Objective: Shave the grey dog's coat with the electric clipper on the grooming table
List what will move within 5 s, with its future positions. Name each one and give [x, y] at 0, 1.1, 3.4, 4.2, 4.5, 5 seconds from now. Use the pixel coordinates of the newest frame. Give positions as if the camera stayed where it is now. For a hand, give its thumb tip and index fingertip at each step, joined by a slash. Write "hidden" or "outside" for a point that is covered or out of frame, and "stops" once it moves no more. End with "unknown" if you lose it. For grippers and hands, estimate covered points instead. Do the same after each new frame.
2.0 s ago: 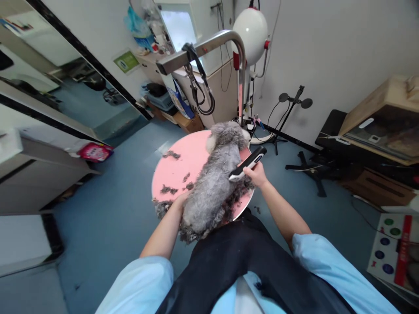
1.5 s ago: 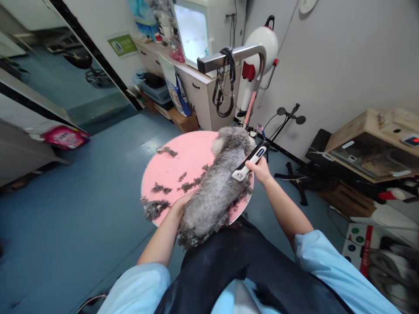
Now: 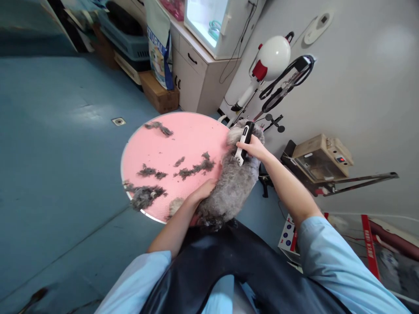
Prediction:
black and white electric clipper: [244, 142] [236, 147] [257, 139] [234, 141] [224, 158] [221, 162]
grey dog: [232, 181] [231, 184] [236, 181] [238, 183] [240, 187] [240, 189]
left hand: [226, 187]/[228, 187] [225, 187]/[224, 190] [223, 198]/[223, 188] [231, 210]/[224, 197] stops
right hand: [236, 145]/[240, 142] [229, 149]/[232, 145] [249, 141]/[259, 137] [229, 147]/[232, 143] [221, 163]/[224, 157] [216, 169]/[220, 163]

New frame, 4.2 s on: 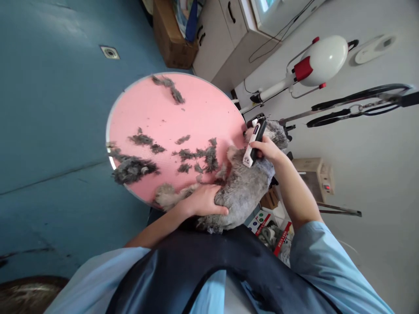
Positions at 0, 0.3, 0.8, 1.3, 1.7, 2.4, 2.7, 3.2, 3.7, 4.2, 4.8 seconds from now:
black and white electric clipper: [255, 142] [239, 157] [236, 161] [241, 162] [270, 140] [238, 152] [237, 151] [230, 160] [230, 163] [238, 153] [234, 165]
right hand: [247, 147]/[250, 143] [235, 162]/[238, 156] [229, 168]/[234, 161] [233, 164]/[239, 158] [256, 144]/[262, 138] [234, 157]/[238, 150] [231, 157]/[235, 151] [224, 168]/[227, 160] [227, 169]/[227, 161] [230, 161]/[234, 153] [227, 170]/[231, 163]

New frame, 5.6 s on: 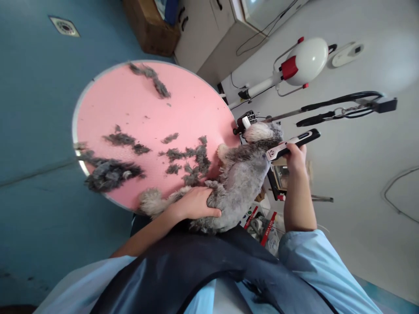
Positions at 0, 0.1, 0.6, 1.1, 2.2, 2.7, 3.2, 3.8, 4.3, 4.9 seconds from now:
black and white electric clipper: [293, 144] [282, 146] [273, 141] [263, 139] [255, 138] [264, 140] [249, 138] [228, 146] [220, 157] [217, 165]
right hand: [283, 143]/[286, 144] [277, 148]/[280, 144] [269, 141]/[271, 141] [256, 139]/[262, 137] [248, 139]/[252, 134] [258, 140]/[262, 137] [240, 140]/[244, 135] [221, 150]/[226, 145] [215, 163]/[219, 161] [214, 170]/[216, 166]

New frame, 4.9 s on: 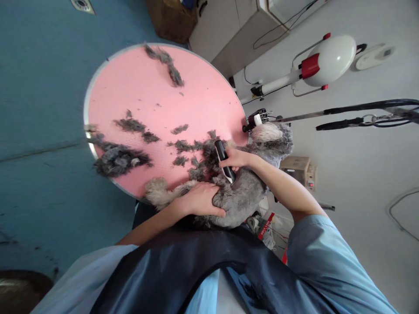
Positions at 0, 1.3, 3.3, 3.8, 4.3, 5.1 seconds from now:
black and white electric clipper: [225, 161] [298, 157] [276, 151] [271, 151] [275, 149] [275, 164]
grey dog: [244, 189] [237, 181] [224, 172] [221, 174] [226, 179] [225, 179]
left hand: [224, 214]/[217, 198] [217, 185]/[204, 190] [212, 176]/[204, 177] [210, 174]/[203, 176] [217, 179]/[205, 181] [216, 177]/[204, 182]
right hand: [220, 166]/[223, 162] [292, 157]/[294, 155] [274, 150]/[272, 147] [268, 150]/[268, 149] [267, 146]/[270, 145] [271, 164]/[270, 158]

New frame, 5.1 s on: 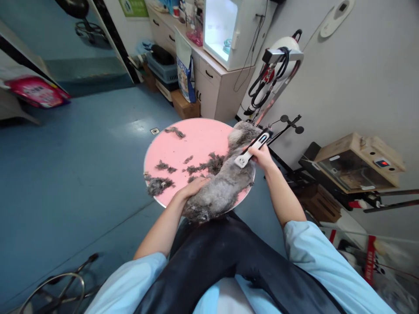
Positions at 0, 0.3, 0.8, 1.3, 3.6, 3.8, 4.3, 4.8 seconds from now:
black and white electric clipper: [253, 149] [250, 154] [246, 170] [258, 171] [230, 226] [239, 225] [231, 191] [208, 190]
grey dog: [224, 181] [223, 182] [220, 180] hidden [231, 170] [233, 171] [239, 168] [242, 168]
right hand: [246, 151]/[249, 148] [244, 156]/[247, 154] [247, 172]/[248, 162] [255, 172]/[258, 164] [218, 220]/[225, 217] [229, 216]/[234, 213] [214, 191]/[227, 186] [196, 198]/[202, 191]

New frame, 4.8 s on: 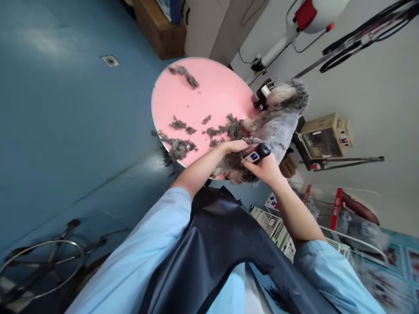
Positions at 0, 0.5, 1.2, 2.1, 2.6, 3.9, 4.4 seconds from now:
black and white electric clipper: [257, 154] [244, 181] [249, 183] [275, 178] [250, 186] [239, 188] [243, 187]
right hand: [243, 161]/[247, 155] [241, 181]/[241, 173] [245, 183]/[242, 177] [256, 178]/[266, 168] [245, 185]/[243, 180] [240, 188]/[235, 183] [241, 187]/[239, 180]

